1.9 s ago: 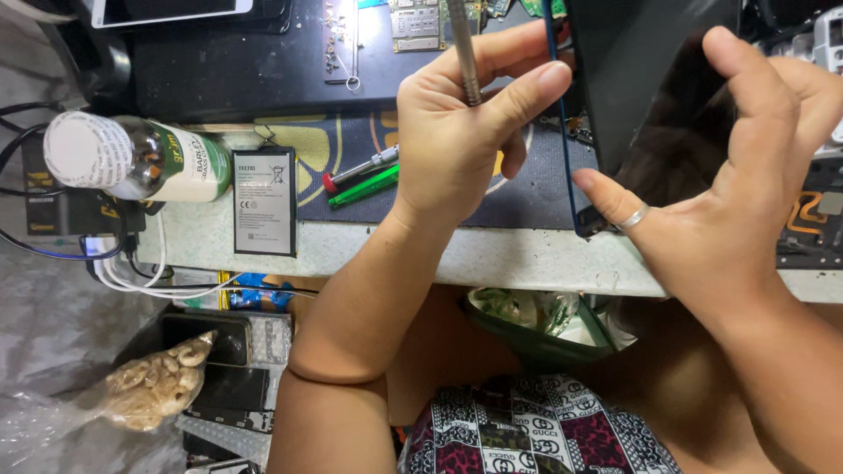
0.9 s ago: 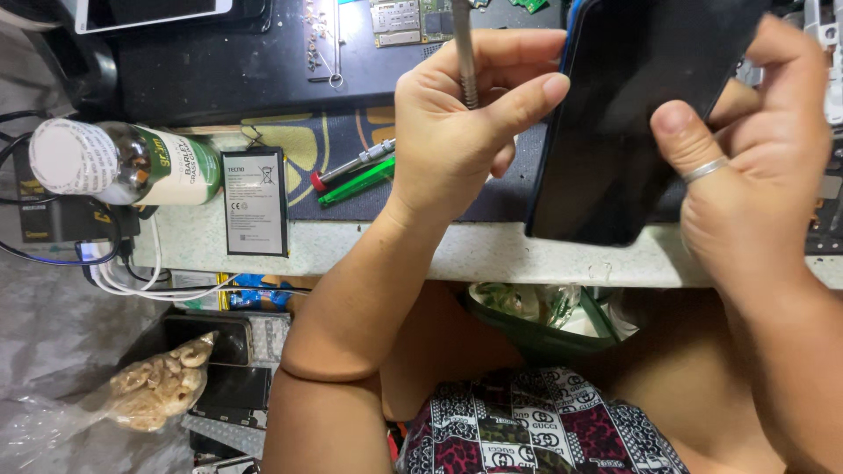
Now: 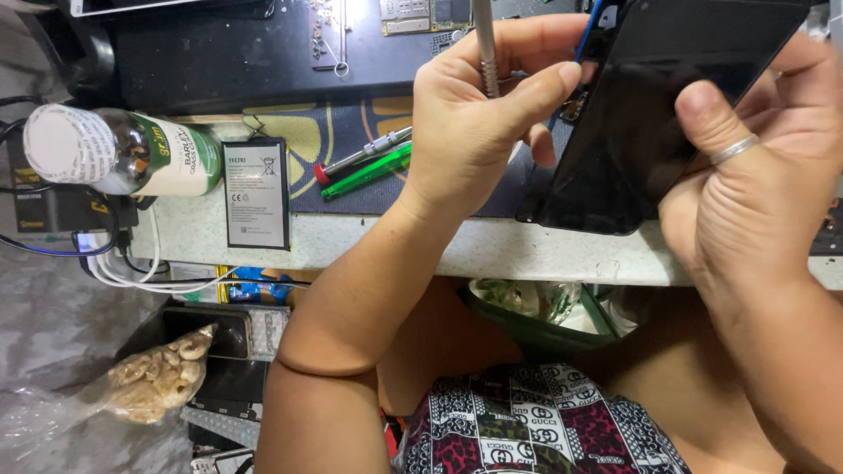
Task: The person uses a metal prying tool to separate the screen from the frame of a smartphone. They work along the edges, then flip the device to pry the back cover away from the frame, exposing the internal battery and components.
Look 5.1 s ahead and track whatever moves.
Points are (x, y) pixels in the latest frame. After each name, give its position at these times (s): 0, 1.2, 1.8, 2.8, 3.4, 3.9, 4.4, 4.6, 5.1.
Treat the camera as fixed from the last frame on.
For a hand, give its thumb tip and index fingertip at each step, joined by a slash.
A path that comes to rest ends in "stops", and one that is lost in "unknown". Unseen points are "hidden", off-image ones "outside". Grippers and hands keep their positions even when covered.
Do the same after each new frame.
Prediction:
smartphone with blue frame: (652, 105) (654, 138) (640, 110) (645, 102) (648, 108) (674, 146) (676, 150) (672, 155) (669, 164)
metal prying tool: (485, 47) (542, 65) (487, 61) (477, 53) (480, 54) (509, 61) (515, 69) (520, 71) (546, 76)
left hand: (566, 71)/(572, 36) (596, 90)/(596, 63) (572, 66)/(570, 33) (566, 70)/(566, 45) (570, 69)/(561, 63) (595, 97)/(603, 76) (593, 100)/(595, 96) (588, 108)/(584, 105) (583, 117)/(580, 109)
right hand: (686, 99)/(736, 69) (655, 109)/(675, 62) (679, 105)/(733, 49) (696, 97)/(751, 76) (690, 99)/(759, 61) (681, 112)/(752, 81) (685, 114)/(754, 80) (673, 124)/(742, 83) (662, 123)/(726, 86)

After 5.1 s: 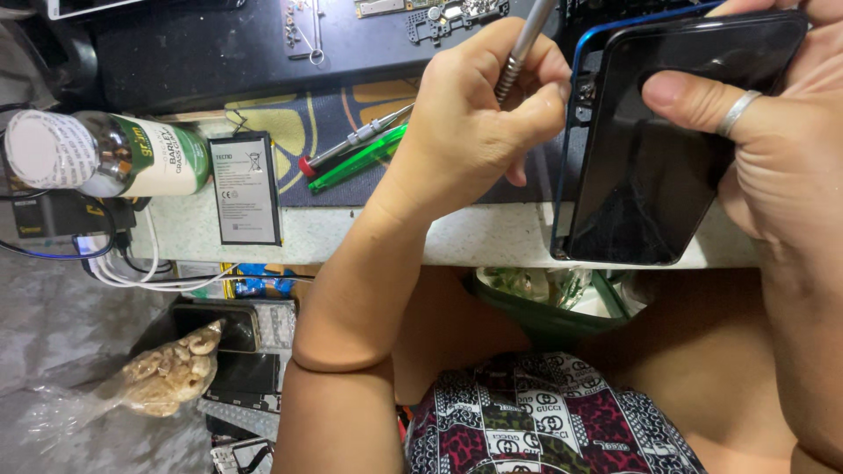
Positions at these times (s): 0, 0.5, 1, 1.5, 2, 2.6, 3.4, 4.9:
smartphone with blue frame: (661, 138) (659, 142) (645, 134) (638, 128) (641, 120) (631, 121) (624, 118) (612, 122)
metal prying tool: (523, 50) (513, 50) (502, 50) (499, 47) (490, 46) (491, 45) (488, 47) (491, 33)
left hand: (565, 93)/(562, 84) (555, 94)/(553, 91) (553, 82)/(548, 81) (542, 68)/(539, 61) (553, 61)/(549, 64) (566, 63)/(560, 52) (560, 61)/(553, 52) (549, 54)/(573, 37)
right hand: (654, 93)/(723, 48) (644, 98)/(713, 36) (638, 110)/(704, 43) (627, 97)/(694, 15) (639, 84)/(705, 9) (633, 51)/outside (731, 13)/(754, 21) (609, 103)/outside

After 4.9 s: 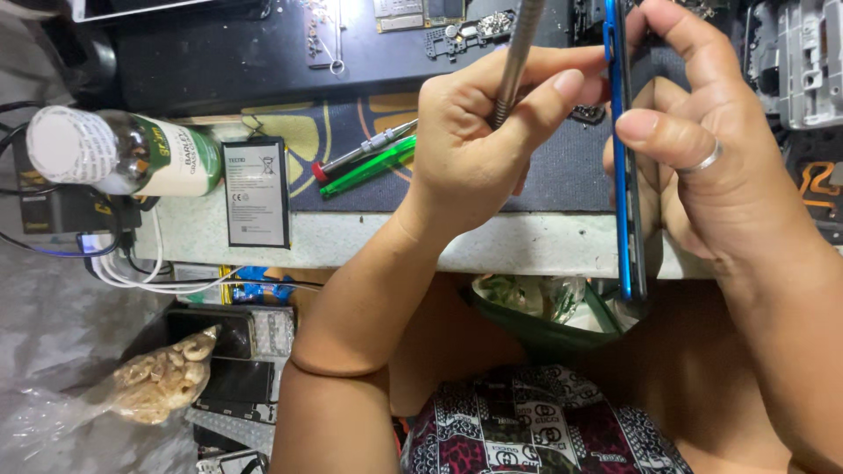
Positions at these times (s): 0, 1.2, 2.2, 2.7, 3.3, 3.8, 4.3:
smartphone with blue frame: (627, 145) (625, 132) (626, 160) (621, 156) (620, 153) (633, 116) (631, 80)
metal prying tool: (518, 59) (490, 16) (530, 24) (540, 24) (533, 28) (575, 34) (705, 232)
left hand: (572, 81)/(594, 66) (576, 78)/(551, 89) (565, 92)/(558, 94) (564, 78)/(555, 89) (565, 72)/(551, 91) (589, 133)/(586, 109) (601, 161)/(631, 117)
right hand: (625, 127)/(653, 18) (551, 144)/(697, 0) (608, 102)/(656, 21) (632, 101)/(658, 39) (633, 99)/(657, 41) (702, 72)/outside (729, 113)/(719, 3)

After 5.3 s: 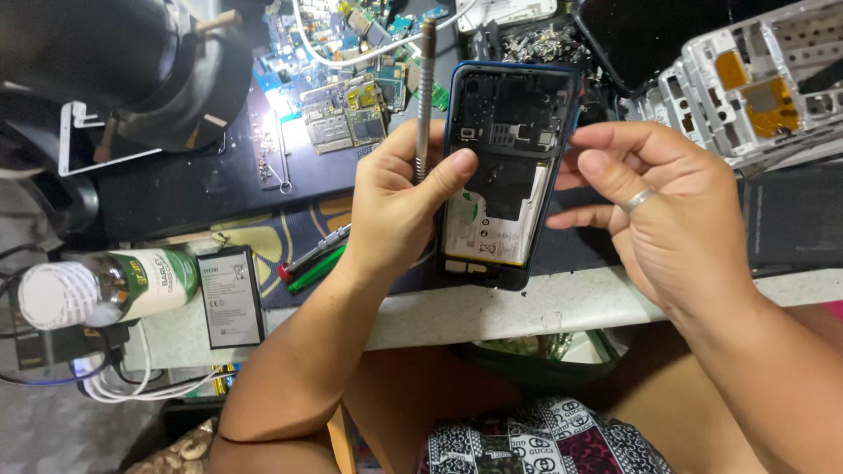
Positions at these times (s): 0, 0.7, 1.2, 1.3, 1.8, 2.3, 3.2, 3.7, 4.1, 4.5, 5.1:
smartphone with blue frame: (503, 174) (507, 203) (505, 202) (503, 203) (522, 199) (519, 215) (519, 216) (506, 200) (512, 207) (514, 209) (496, 217)
metal prying tool: (424, 103) (429, 97) (430, 107) (428, 107) (423, 105) (444, 123) (435, 127) (423, 123) (438, 130) (433, 127) (414, 129)
left hand: (466, 158)/(465, 144) (461, 142)/(472, 158) (470, 154)/(472, 155) (468, 153)/(468, 157) (449, 147)/(477, 145) (482, 180)/(485, 174) (478, 170)/(480, 165) (474, 162)/(472, 168) (484, 176)/(480, 184) (480, 166)/(478, 169) (473, 167)/(459, 162)
right hand: (593, 158)/(578, 141) (588, 146)/(586, 152) (576, 146)/(577, 157) (576, 148)/(578, 161) (603, 138)/(605, 146) (591, 154)/(598, 161) (592, 157)/(597, 164) (559, 166)/(571, 128) (565, 146)/(581, 142) (578, 148)/(584, 135) (571, 145)/(569, 140)

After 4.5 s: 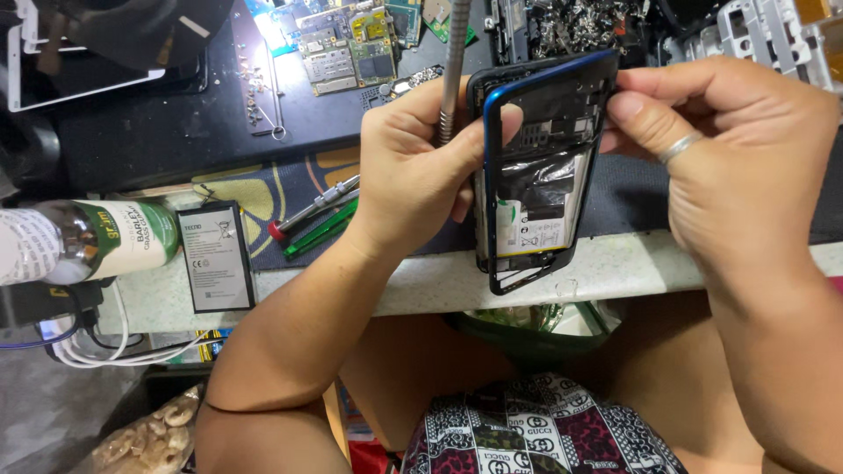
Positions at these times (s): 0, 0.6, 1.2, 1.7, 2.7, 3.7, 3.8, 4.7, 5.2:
smartphone with blue frame: (540, 169) (519, 178) (522, 174) (531, 166) (533, 177) (523, 183) (532, 188) (540, 132) (545, 126)
metal prying tool: (453, 68) (430, 71) (437, 71) (440, 53) (457, 67) (450, 80) (461, 79) (416, 57) (412, 58)
left hand: (507, 116)/(501, 122) (496, 119)/(479, 113) (495, 116)/(481, 110) (469, 103)/(504, 85) (493, 105)/(498, 106) (500, 119)/(496, 128) (502, 118)/(497, 128) (454, 76)/(470, 89) (468, 99)/(475, 86)
right hand: (620, 99)/(628, 83) (613, 95)/(610, 89) (605, 97)/(617, 66) (595, 100)/(629, 75) (615, 114)/(616, 82) (606, 125)/(618, 91) (610, 122)/(621, 96) (581, 135)/(590, 88) (608, 116)/(602, 89)

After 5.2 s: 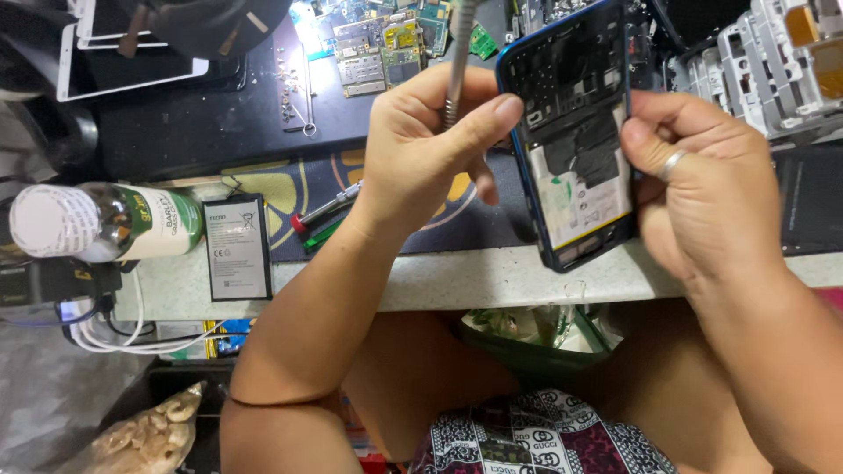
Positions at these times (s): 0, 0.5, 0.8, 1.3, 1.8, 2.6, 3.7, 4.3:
smartphone with blue frame: (574, 134) (587, 134) (578, 137) (579, 142) (585, 141) (584, 145) (591, 152) (595, 144)
metal prying tool: (457, 63) (437, 39) (439, 29) (449, 34) (436, 43) (439, 50) (490, 67) (492, 79)
left hand: (507, 103)/(512, 93) (512, 98)/(491, 83) (506, 101)/(476, 90) (506, 117)/(467, 105) (507, 106)/(476, 89) (508, 117)/(478, 107) (533, 113)/(527, 85) (537, 113)/(518, 51)
right hand: (633, 129)/(629, 104) (596, 155)/(644, 102) (598, 163)/(646, 115) (596, 165)/(641, 113) (600, 158)/(653, 112) (602, 163)/(653, 120) (595, 158)/(621, 89) (687, 79)/(635, 57)

